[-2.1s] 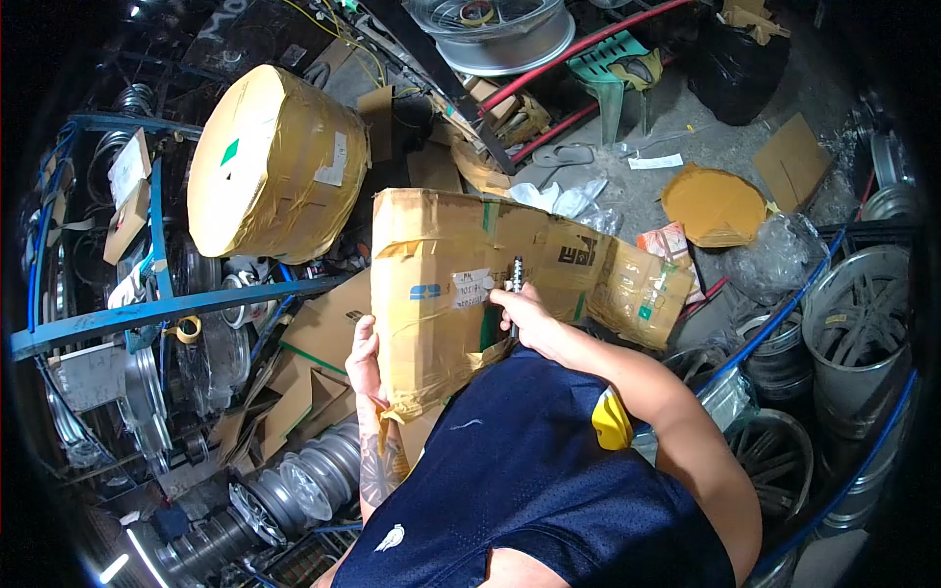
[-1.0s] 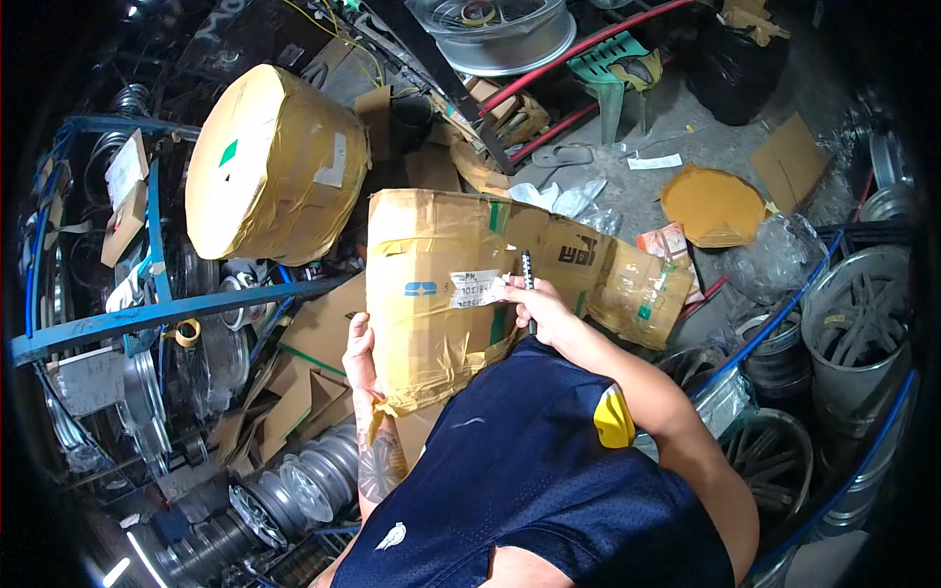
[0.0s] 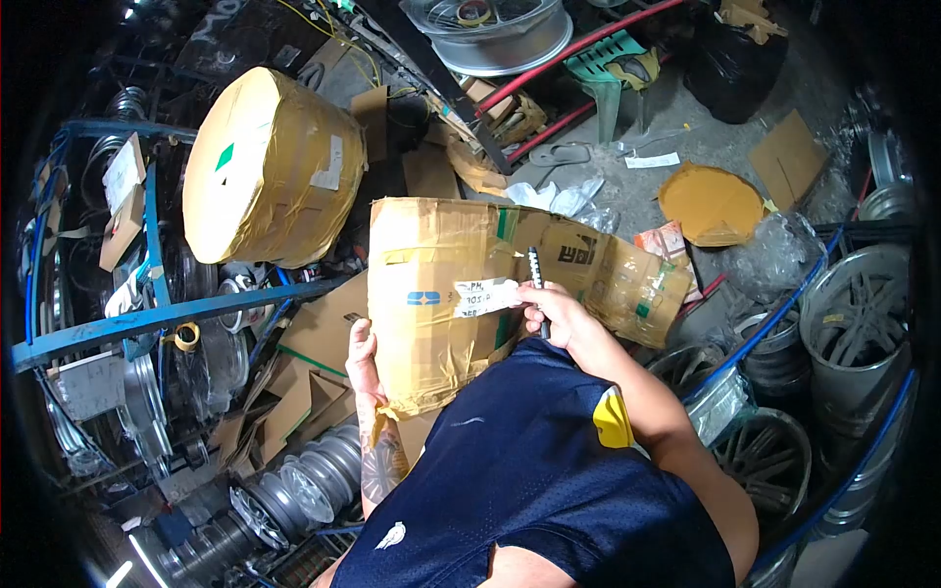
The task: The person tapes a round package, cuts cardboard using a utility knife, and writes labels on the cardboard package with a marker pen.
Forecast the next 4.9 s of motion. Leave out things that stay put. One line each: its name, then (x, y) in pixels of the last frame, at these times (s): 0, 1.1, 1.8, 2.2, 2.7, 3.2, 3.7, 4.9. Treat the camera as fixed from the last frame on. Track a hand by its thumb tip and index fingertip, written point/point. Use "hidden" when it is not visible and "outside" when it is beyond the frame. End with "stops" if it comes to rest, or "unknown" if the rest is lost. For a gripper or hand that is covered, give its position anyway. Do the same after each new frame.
long taped cardboard wrap: (488, 279) (496, 276) (489, 261) (635, 245) (709, 314) (709, 314) (709, 314) hidden
white handwritten label: (487, 297) (502, 306) (570, 257) (627, 212) (454, 216) (343, 215) (341, 166) (320, 152)
black marker pen: (538, 290) (562, 296) (642, 245) (745, 271) (488, 194) (347, 180) (353, 137) (340, 119)
left hand: (373, 337)/(366, 321) (379, 329)/(367, 311) (367, 288)/(360, 270) (673, 277)/(689, 258) (393, 204)/(428, 190) (327, 231)/(329, 226) (321, 184)/(321, 186) (326, 164)/(312, 164)
right hand: (519, 290)/(518, 289) (530, 312)/(534, 309) (612, 260)/(603, 251) (680, 264)/(678, 236) (465, 197)/(463, 198) (336, 200)/(346, 194) (344, 151)/(345, 145) (329, 139)/(322, 134)

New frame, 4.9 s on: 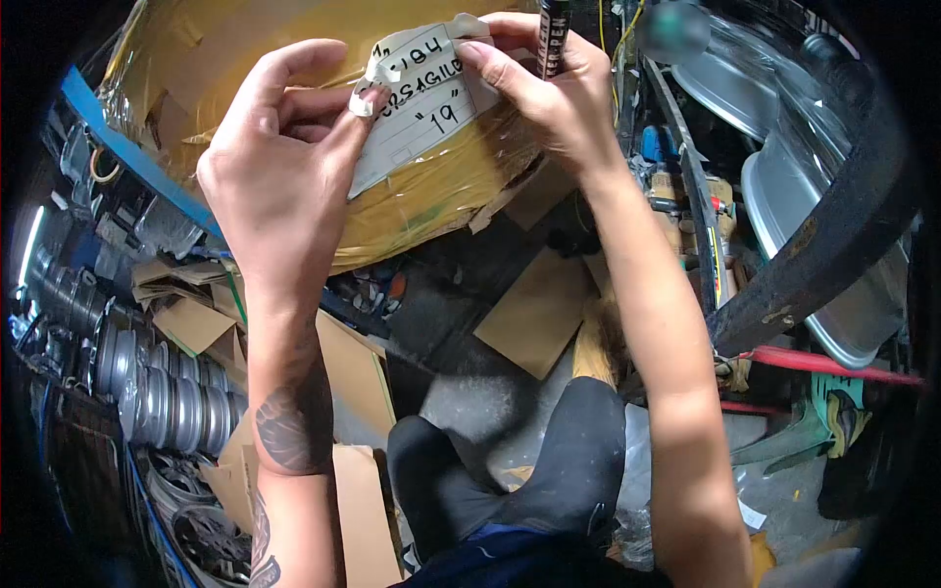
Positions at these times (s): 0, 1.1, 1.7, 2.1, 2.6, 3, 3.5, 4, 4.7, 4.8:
white handwritten label: (419, 71) (418, 76) (401, 85) (387, 98) (409, 87) (389, 89) (377, 90) stops
black marker pen: (553, 37) (511, 54) (543, 20) (470, 99) (508, 113) (542, 97) (559, 360) (535, 431) (590, 459) (564, 470)
left hand: (371, 95)/(335, 56) (362, 96)/(351, 22) (347, 104)/(311, 55) (318, 114)/(339, 64) (369, 147)/(384, 62) (324, 164)/(304, 75) (485, 371)/(484, 347) (474, 390)/(467, 382) (356, 201)/(332, 187) (327, 177)/(287, 165)
right hand: (468, 49)/(467, 24) (464, 63)/(475, 23) (485, 47)/outside (444, 95)/(410, 35) (505, 73)/(477, 4) (522, 109)/(528, 28) (512, 350)/(492, 337) (494, 429)/(493, 365) (527, 447)/(521, 427) (501, 461)/(507, 443)

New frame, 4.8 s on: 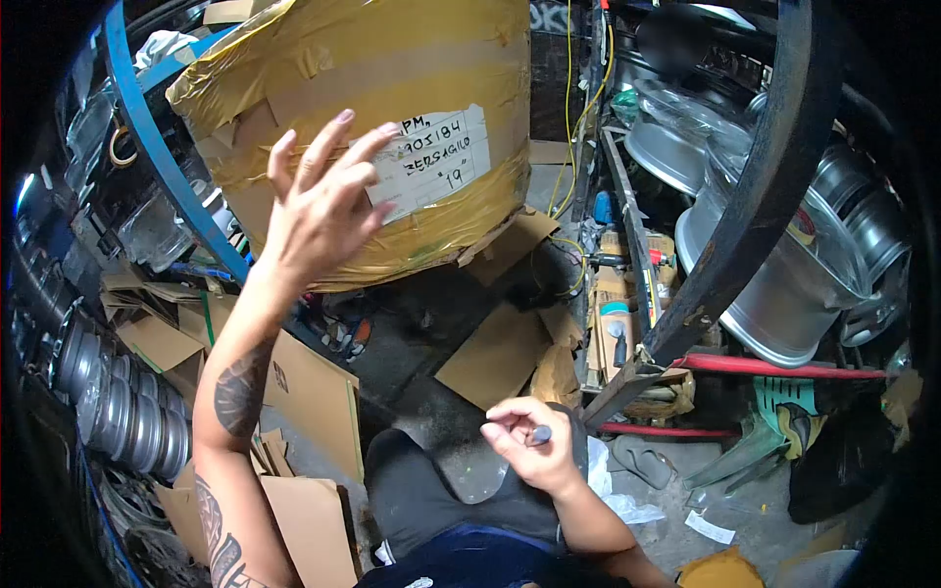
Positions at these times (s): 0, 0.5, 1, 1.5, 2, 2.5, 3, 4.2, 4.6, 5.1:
black marker pen: (538, 435) (498, 464) (496, 485) (492, 481) (491, 464) (494, 430) (345, 154) (251, 35) (258, 33) (282, 21)
left hand: (377, 202)/(360, 185) (325, 225)/(326, 210) (405, 224)/(387, 231) (400, 216)/(390, 222) (397, 315)/(414, 311) (401, 333)/(381, 323) (428, 361)/(414, 453) (176, 71)/(174, 76) (177, 68)/(176, 78) (184, 63)/(183, 71)
right hand: (486, 432)/(491, 416) (492, 463)/(467, 440) (495, 492)/(492, 478) (495, 485)/(487, 471) (498, 472)/(489, 456) (488, 438)/(491, 425) (283, 181)/(316, 205) (234, 49)/(238, 50) (244, 45)/(247, 45) (268, 37)/(269, 35)

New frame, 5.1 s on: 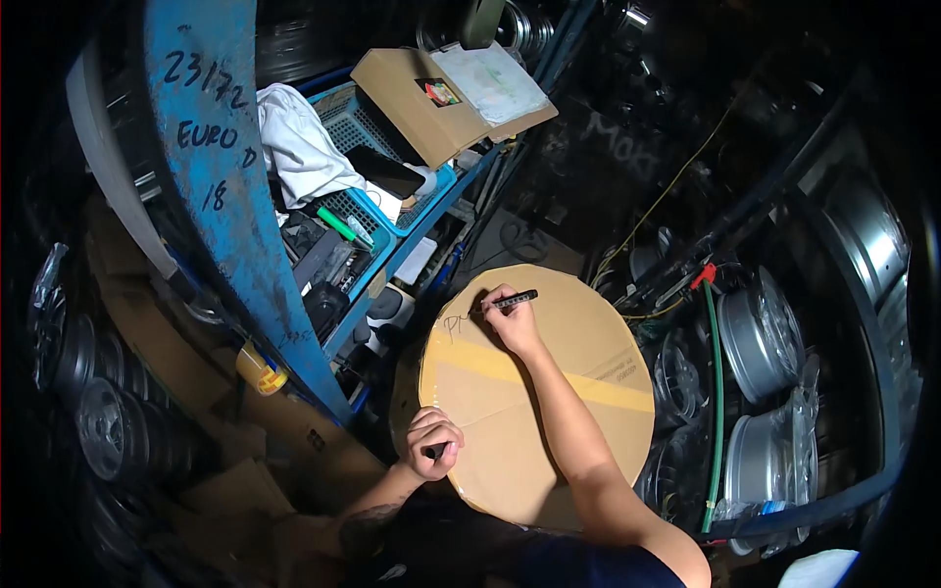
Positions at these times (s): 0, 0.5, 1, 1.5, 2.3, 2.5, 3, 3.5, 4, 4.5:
black marker pen: (506, 303) (531, 293) (538, 294) (548, 290) (553, 289) (563, 286) (569, 285) (573, 286) (581, 286) (533, 346)
left hand: (455, 440)/(452, 444) (458, 435)/(454, 440) (467, 435)/(464, 438) (474, 438)/(468, 439) (473, 437)/(469, 438) (474, 437)/(468, 439) (468, 438)/(462, 440) (466, 435)/(465, 439) stops
right hand: (483, 311)/(485, 309) (512, 299)/(510, 296) (521, 295)/(520, 295) (533, 293)/(532, 297) (539, 290)/(538, 294) (548, 285)/(547, 287) (557, 281)/(556, 286) (561, 280)/(563, 284) (568, 286)/(568, 293) (512, 353)/(514, 353)

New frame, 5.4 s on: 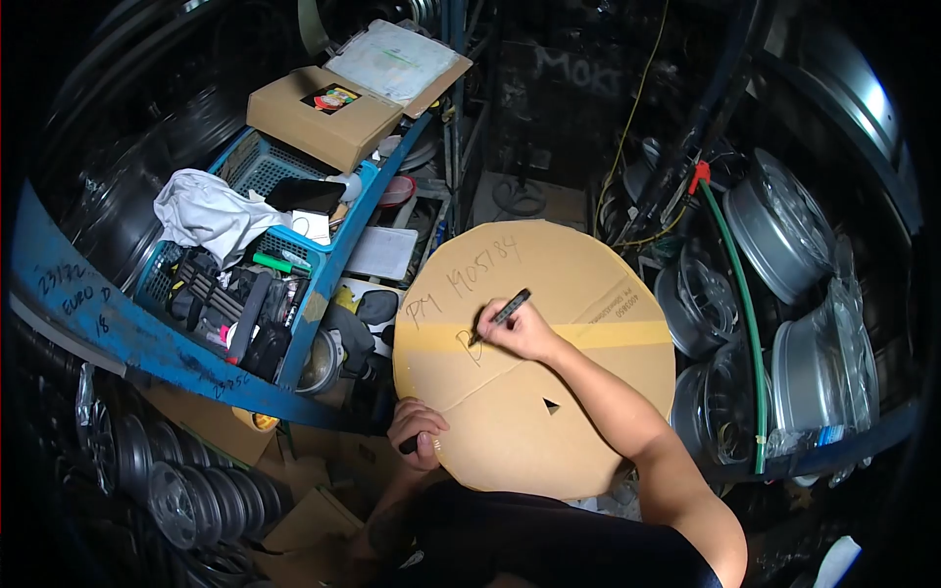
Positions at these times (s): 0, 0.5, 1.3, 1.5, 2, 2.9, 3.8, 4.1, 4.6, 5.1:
black marker pen: (501, 315) (520, 299) (525, 289) (531, 286) (540, 279) (558, 270) (581, 257) (591, 253) (594, 249) (633, 267)
right hand: (482, 330)/(486, 331) (500, 316)/(503, 316) (506, 305)/(509, 307) (511, 298)/(514, 298) (521, 287)/(525, 290) (543, 278)/(543, 282) (564, 264)/(565, 268) (571, 254)/(574, 263) (579, 250)/(581, 257) (620, 254)/(618, 251)

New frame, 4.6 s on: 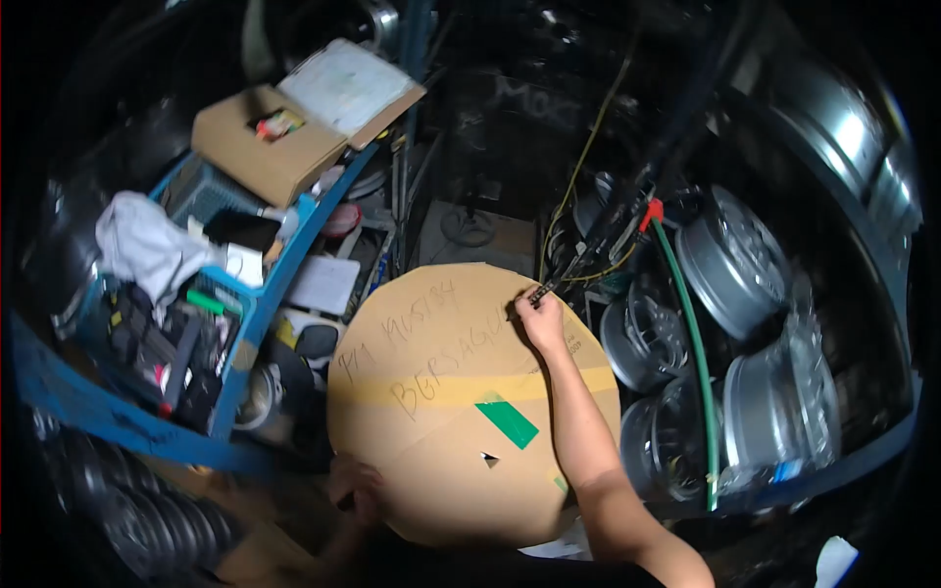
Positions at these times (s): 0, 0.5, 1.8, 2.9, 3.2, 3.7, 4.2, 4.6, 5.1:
black marker pen: (537, 295) (578, 315) (604, 430) (607, 423) (604, 433) (603, 432) (608, 426) (614, 426) (495, 573)
black marker cap: (346, 501) (345, 502) (342, 479) (425, 556) (416, 549) stops
left hand: (371, 488)/(375, 486) (361, 488)/(364, 488) (363, 472)/(369, 477) (442, 548)/(437, 528) (436, 540)/(429, 517) (433, 538)/(426, 516) (435, 540)/(427, 517) (432, 540)/(427, 520) (411, 548)/(414, 538)
right hand: (521, 296)/(524, 303) (564, 302)/(563, 299) (587, 435)/(580, 429) (592, 425)/(589, 416) (593, 436)/(591, 428) (593, 431)/(592, 424) (601, 424)/(599, 417) (606, 423)/(603, 417) (476, 579)/(470, 569)

